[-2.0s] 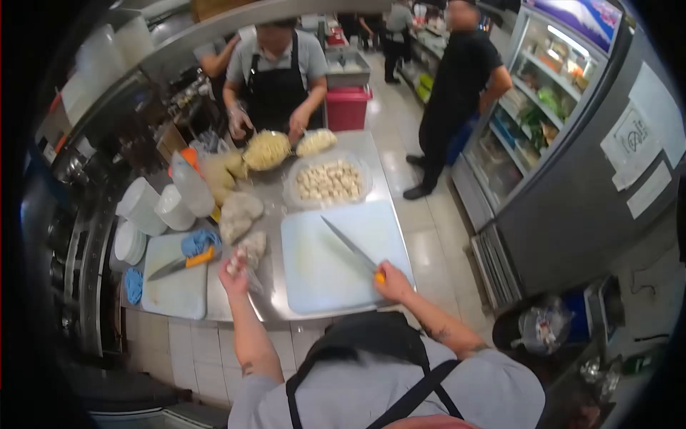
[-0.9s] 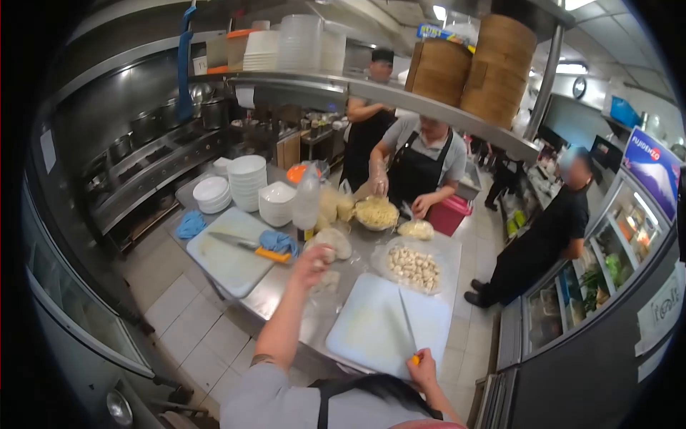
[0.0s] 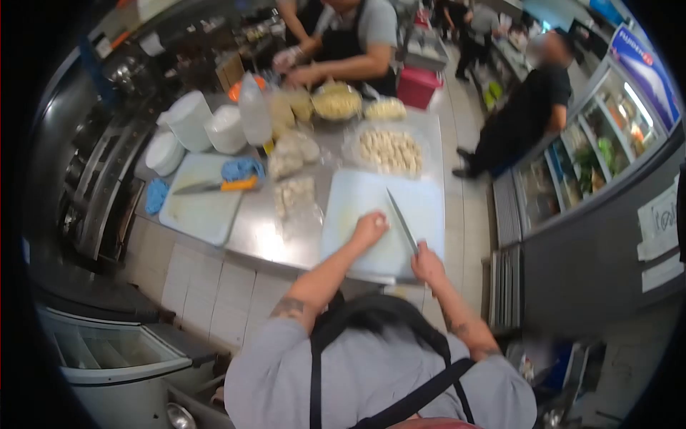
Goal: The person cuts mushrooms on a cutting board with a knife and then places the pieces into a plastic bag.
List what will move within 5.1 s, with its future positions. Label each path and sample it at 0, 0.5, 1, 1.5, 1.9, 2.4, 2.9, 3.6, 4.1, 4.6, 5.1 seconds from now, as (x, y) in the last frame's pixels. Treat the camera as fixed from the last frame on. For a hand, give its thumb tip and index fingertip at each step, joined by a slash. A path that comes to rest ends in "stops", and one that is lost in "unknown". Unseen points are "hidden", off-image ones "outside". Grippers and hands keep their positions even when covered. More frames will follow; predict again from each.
chef's knife with orange handle: (405, 228) (404, 234) (404, 242) (406, 249) (420, 258) (406, 247) (398, 239) (395, 241) (396, 247) (409, 253) (402, 246)
handful of white mushrooms: (381, 222) (387, 222) (385, 221) (389, 224) (388, 220) (364, 213) (382, 220) (383, 218) (386, 220) (387, 218) (382, 216)
left hand: (388, 224)/(383, 220) (387, 224)/(387, 219) (385, 225)/(387, 222) (387, 231)/(391, 228) (385, 226)/(390, 224) (363, 217)/(361, 207) (378, 227)/(378, 218) (373, 226)/(374, 224) (375, 232)/(382, 227) (380, 230)/(387, 224) (364, 231)/(362, 223)
right hand: (414, 256)/(420, 247) (419, 270)/(415, 240) (425, 276)/(416, 247) (425, 279)/(414, 252) (447, 284)/(436, 261) (425, 274)/(419, 250) (415, 267)/(408, 242) (419, 279)/(409, 251) (420, 279)/(407, 254) (441, 281)/(429, 262) (423, 274)/(415, 250)

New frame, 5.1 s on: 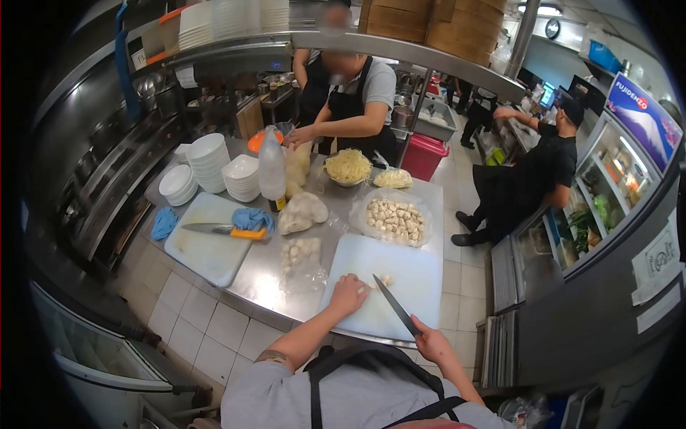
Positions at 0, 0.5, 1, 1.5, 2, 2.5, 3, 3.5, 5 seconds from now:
chef's knife with orange handle: (400, 311) (384, 312) (390, 299) (389, 306) (396, 315) (441, 319) (432, 325) (416, 322) (410, 315)
handful of white mushrooms: (383, 281) (386, 278) (386, 278) (386, 278) (386, 278) (396, 273) (397, 239) hidden hidden
left hand: (365, 294)/(363, 286) (350, 299)/(342, 289) (369, 289)/(371, 286) (368, 288)/(370, 286) (367, 291)/(375, 286) (403, 285)/(401, 280) (401, 247)/(400, 237) (371, 272)/(367, 258) (311, 259)/(307, 249)
right hand: (418, 337)/(412, 315) (406, 335)/(396, 315) (408, 333)/(401, 308) (413, 341)/(403, 316) (422, 347)/(411, 325) (447, 344)/(451, 322) (440, 353)/(442, 333) (429, 346)/(428, 333) (419, 340)/(421, 329)

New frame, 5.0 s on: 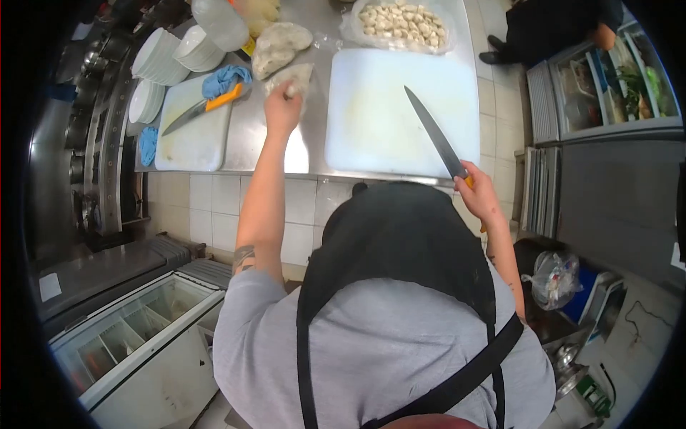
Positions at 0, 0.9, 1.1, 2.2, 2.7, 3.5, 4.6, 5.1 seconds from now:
chef's knife with orange handle: (442, 144) (436, 144) (431, 136) (446, 153) (418, 147) (427, 154) (404, 148) (465, 173)
handful of white mushrooms: (292, 90) (403, 112) (404, 112) (397, 119) (398, 115) (379, 118) (387, 119) (410, 122)
left hand: (298, 94)/(291, 84) (401, 118)/(400, 113) (400, 117)/(401, 112) (388, 122)/(387, 111) (383, 125)/(387, 118) (373, 129)/(372, 121) (364, 129)/(372, 118) (419, 133)/(405, 101)
right hand: (457, 179)/(458, 163) (454, 185)/(451, 154) (453, 185)/(445, 150) (475, 200)/(463, 165) (455, 190)/(437, 159) (463, 196)/(445, 165) (446, 186)/(424, 159) (488, 215)/(482, 183)

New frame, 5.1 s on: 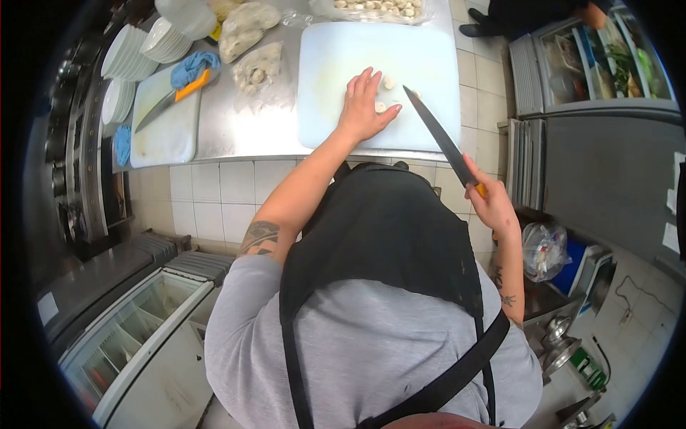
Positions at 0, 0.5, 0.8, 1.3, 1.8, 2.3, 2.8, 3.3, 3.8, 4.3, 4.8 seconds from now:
chef's knife with orange handle: (445, 145) (448, 115) (440, 119) (414, 115) (396, 107) (449, 106) (433, 122) (395, 110) (410, 124) (406, 125) (404, 120)
small clear plastic bag of whole mushrooms: (257, 72) (257, 72) (257, 72) (257, 72) (257, 72) (257, 72) (257, 72) (257, 64) (248, 57) (263, 57) (252, 53)
handful of white mushrooms: (384, 94) (371, 89) (329, 72) (285, 95) (329, 87) (350, 32) hidden hidden hidden hidden hidden
left hand: (394, 105)/(378, 73) (383, 94)/(381, 89) (342, 77)/(339, 70) (281, 71)/(284, 74) (326, 68)/(328, 70) (340, 13)/(349, 17) (319, 1)/(316, 4) (257, 79)/(256, 69) (261, 66)/(262, 64) (266, 71)/(265, 70) (250, 57)/(254, 48)
right hand: (471, 188)/(463, 156) (469, 170)/(463, 136) (462, 166)/(455, 134) (445, 155)/(433, 125) (441, 152)/(427, 118) (469, 163)/(475, 131) (456, 170)/(461, 138) (433, 151)/(429, 119) (440, 168)/(439, 140) (436, 169)/(435, 141) (434, 166)/(432, 139)

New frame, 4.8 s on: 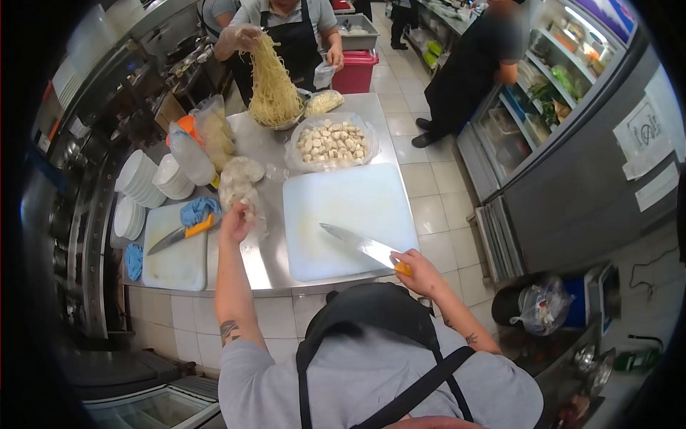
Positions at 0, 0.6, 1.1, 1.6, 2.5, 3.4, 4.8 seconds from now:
small clear plastic bag of whole mushrooms: (247, 204) (260, 215) stops
handful of white mushrooms: (247, 212) (327, 221) (336, 223) (331, 223) (326, 229) (319, 238) (341, 225)
left hand: (245, 207)/(247, 199) (332, 224)/(325, 211) (338, 224)/(335, 219) (335, 225)/(335, 221) (327, 226)/(318, 219) (319, 237)/(311, 231) (338, 225)/(337, 219)
right hand: (400, 275)/(393, 255) (399, 267)/(397, 250) (392, 267)/(385, 244) (394, 272)/(381, 250) (398, 269)/(385, 248) (393, 259)/(382, 241) (399, 264)/(387, 245)

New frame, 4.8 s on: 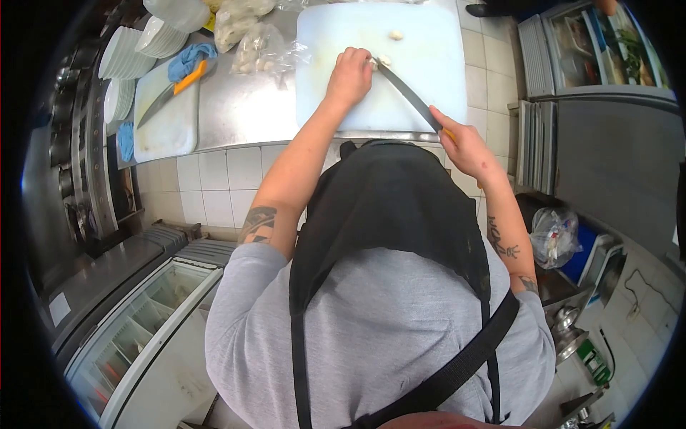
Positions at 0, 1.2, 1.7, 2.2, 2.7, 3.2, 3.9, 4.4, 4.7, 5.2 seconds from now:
chef's knife with orange handle: (413, 99) (381, 95) (386, 98) (387, 92) (403, 84) (393, 79) (397, 97) (397, 90) (379, 95) (373, 100)
small clear plastic bag of whole mushrooms: (264, 51) (264, 51) (253, 52) (246, 61) stops
handful of white mushrooms: (378, 61) (364, 63) (385, 59) stops
handful of white mushrooms: hidden hidden hidden hidden (292, 65) (372, 70) (368, 72) (362, 82) (351, 88) (348, 86)
left hand: (369, 66)/(369, 59) (344, 73)/(344, 68) (284, 47)/(286, 36) (257, 83)/(247, 74) (303, 65)/(291, 59) (369, 74)/(367, 70) (369, 74)/(369, 69) (356, 88)/(353, 79) (346, 98)/(344, 89) (347, 97)/(347, 88)
right hand: (443, 134)/(432, 105) (418, 133)/(403, 106) (427, 133)/(409, 106) (418, 124)/(406, 99) (430, 118)/(422, 92) (422, 122)/(413, 93) (428, 136)/(419, 108) (431, 131)/(420, 102) (420, 135)/(405, 107) (417, 137)/(400, 111)

